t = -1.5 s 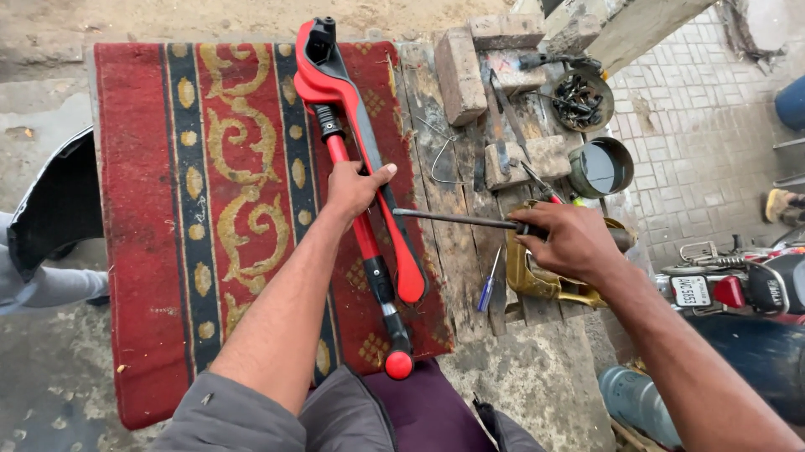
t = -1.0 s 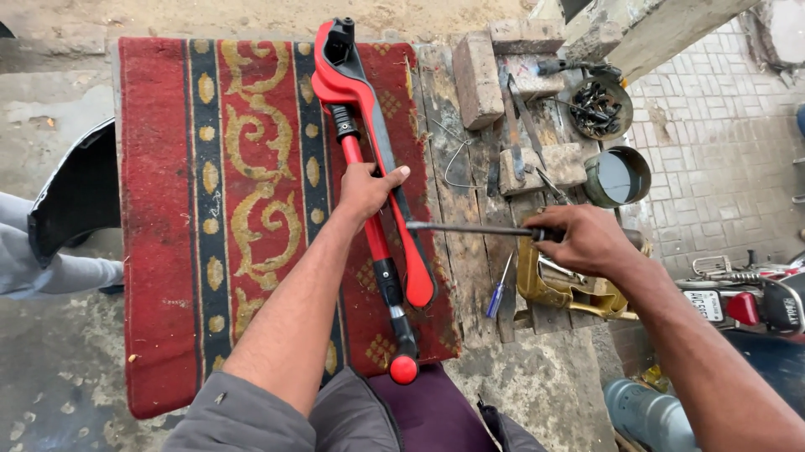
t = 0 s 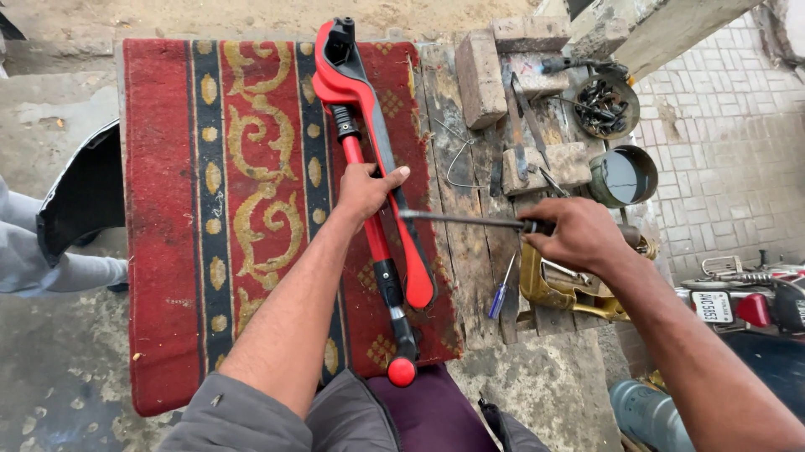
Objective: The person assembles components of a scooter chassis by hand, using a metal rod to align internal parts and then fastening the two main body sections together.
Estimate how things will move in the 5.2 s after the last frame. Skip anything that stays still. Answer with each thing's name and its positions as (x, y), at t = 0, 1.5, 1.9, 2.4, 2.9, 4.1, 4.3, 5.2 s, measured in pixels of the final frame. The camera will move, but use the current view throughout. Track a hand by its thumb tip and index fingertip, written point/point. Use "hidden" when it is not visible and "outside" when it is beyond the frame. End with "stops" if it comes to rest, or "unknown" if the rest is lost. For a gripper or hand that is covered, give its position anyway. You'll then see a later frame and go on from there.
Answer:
red and black folded scooter: (380, 178) (323, 204) (331, 200) stops
metal rod tool with wooden handle: (516, 223) (400, 282) (414, 267) (422, 271) (421, 287) (418, 290) (423, 303) (428, 323)
left hand: (401, 173)/(389, 181) (271, 211)/(302, 220) (270, 205)/(309, 216) (274, 202)/(312, 213) (275, 203)/(310, 215) (275, 206)/(310, 216) (273, 209)/(307, 218) (274, 211)/(305, 220)
right hand: (529, 242)/(519, 222) (406, 299)/(401, 280) (424, 285)/(419, 266) (431, 286)/(425, 268) (433, 303)/(426, 285) (429, 306)/(424, 288) (432, 320)/(427, 302) (436, 336)/(430, 318)

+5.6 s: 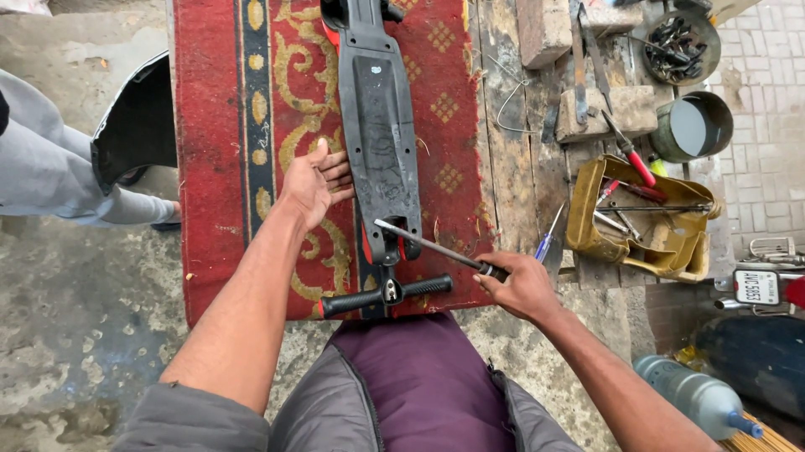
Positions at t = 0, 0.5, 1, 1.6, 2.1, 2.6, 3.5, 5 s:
metal rod tool with wooden handle: (473, 264) (471, 266) (467, 262) (491, 254) (488, 259) (461, 254) (438, 230) (620, 111)
left hand: (323, 139)/(351, 153) (324, 139)/(351, 154) (321, 140)/(349, 155) (315, 148)/(339, 163) (318, 149)/(338, 164) (309, 143)/(338, 165) (293, 139)/(341, 167) (376, 129)/(370, 136)
right hand: (481, 279)/(478, 261) (475, 285)/(471, 266) (472, 281)/(471, 261) (495, 275)/(496, 259) (496, 277)/(493, 258) (468, 273)/(469, 256) (445, 248)/(444, 231) (609, 144)/(626, 136)

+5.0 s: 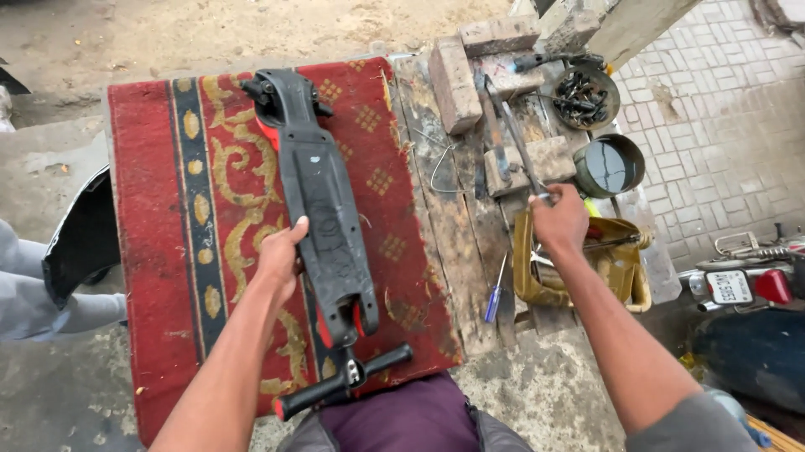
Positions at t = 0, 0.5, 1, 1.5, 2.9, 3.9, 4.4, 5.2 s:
red and black folded scooter: (324, 226) (321, 229) (355, 205) (343, 205) (345, 205) (373, 190) (383, 173) (370, 192)
metal rod tool with wooden handle: (531, 173) (525, 130) stops
left hand: (310, 221)/(309, 225) (293, 234)/(296, 242) (341, 209)/(342, 218) (347, 224)/(343, 229) (369, 224)/(353, 223) (407, 207)/(386, 214) (418, 204)/(405, 220) (403, 201)/(388, 207)
right hand: (531, 201)/(545, 191) (528, 150)/(533, 142) (467, 197)/(472, 186) (358, 290)/(367, 261) (362, 301)/(372, 262) (587, 205)/(601, 197) (576, 169)/(582, 186) (509, 249)/(510, 243)

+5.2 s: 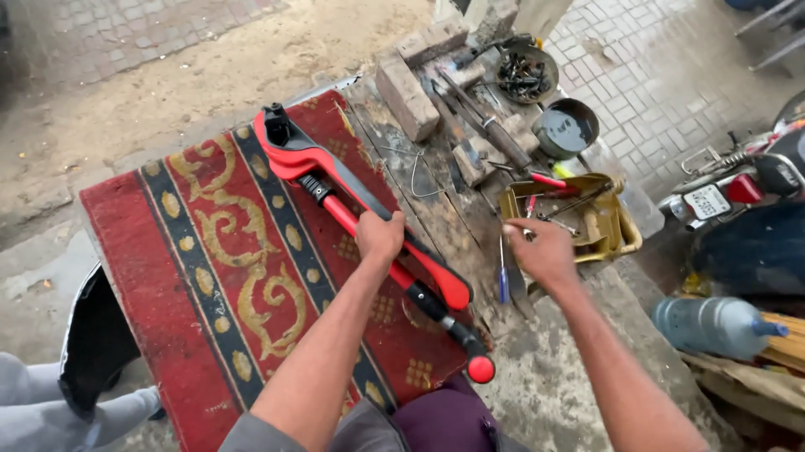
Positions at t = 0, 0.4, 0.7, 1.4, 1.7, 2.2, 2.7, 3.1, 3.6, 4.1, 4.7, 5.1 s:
red and black folded scooter: (365, 213) (362, 214) (361, 214) (365, 215) (356, 218) (345, 240) (346, 245) (352, 239) (354, 239) (356, 237) (359, 235) (351, 236)
left hand: (399, 213)/(386, 223) (402, 217)/(384, 223) (405, 216)/(387, 225) (402, 218)/(390, 231) (408, 223)/(396, 237) (354, 250)/(349, 250) (356, 268)/(351, 257) (359, 258)/(353, 246) (362, 262)/(356, 250) (365, 258)/(357, 246) (362, 251)/(350, 245) (355, 250)/(339, 247)
right hand: (508, 229)/(507, 224) (421, 289)/(416, 254) (415, 273)/(412, 243) (424, 276)/(429, 252) (426, 303)/(418, 273) (364, 330)/(376, 278) (378, 332)/(388, 285) (404, 322)/(428, 279) (379, 336)/(395, 291) (396, 324)/(405, 286) (402, 321)/(415, 275) (383, 337)/(396, 278)

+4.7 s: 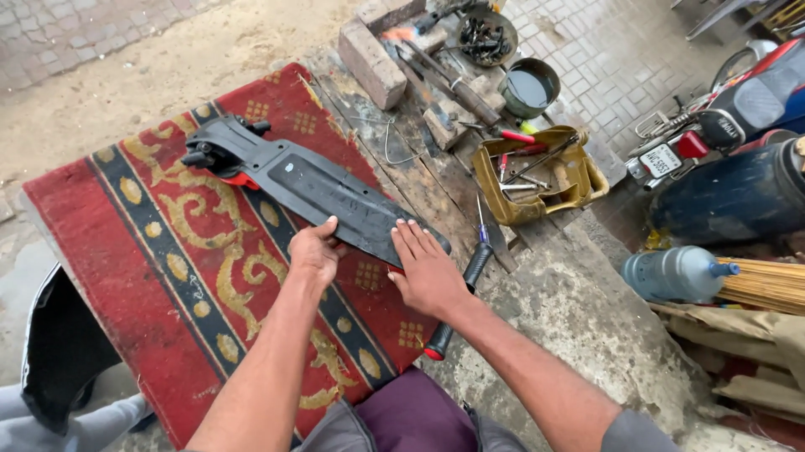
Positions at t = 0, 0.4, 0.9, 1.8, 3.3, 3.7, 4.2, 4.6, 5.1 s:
left hand: (339, 218)/(326, 217) (333, 218)/(315, 220) (337, 218)/(323, 219) (333, 223)/(324, 217) (336, 212)/(325, 212) (341, 209)/(322, 210) (345, 209)/(325, 209) (347, 207)/(326, 210) (345, 198)/(318, 207)
right hand: (388, 279)/(396, 233) (371, 298)/(377, 239) (361, 279)/(383, 234) (360, 254)/(385, 225) (368, 270)/(390, 226) (377, 256)/(394, 219) (380, 255)/(396, 220) (381, 257)/(395, 221) (388, 256)/(401, 222)

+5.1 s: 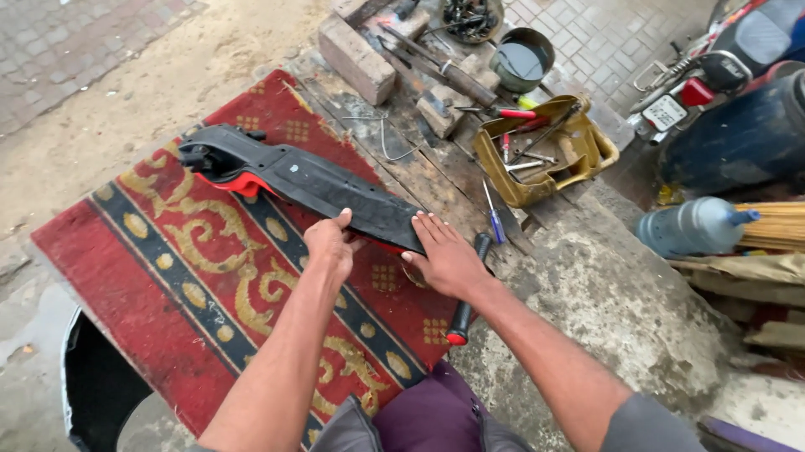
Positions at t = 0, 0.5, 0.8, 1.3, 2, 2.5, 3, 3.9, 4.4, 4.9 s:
red and black folded scooter: (335, 198) (340, 192) (343, 186) (345, 183) (336, 186) (338, 186) (338, 181) stops
left hand: (354, 205)/(327, 216) (358, 195)/(342, 205) (361, 185)/(346, 198) (362, 178)/(347, 189) (359, 183)/(342, 196) (362, 186)/(340, 201) (363, 180)/(340, 197) (364, 176)/(343, 192) stops
right hand: (404, 257)/(413, 220) (420, 247)/(416, 217) (426, 234)/(419, 213) (431, 221)/(422, 200) (428, 220)/(420, 200) (417, 228)/(406, 201) (416, 222)/(408, 200) (427, 224)/(427, 198) (413, 230)/(405, 199) (419, 213)/(412, 192)

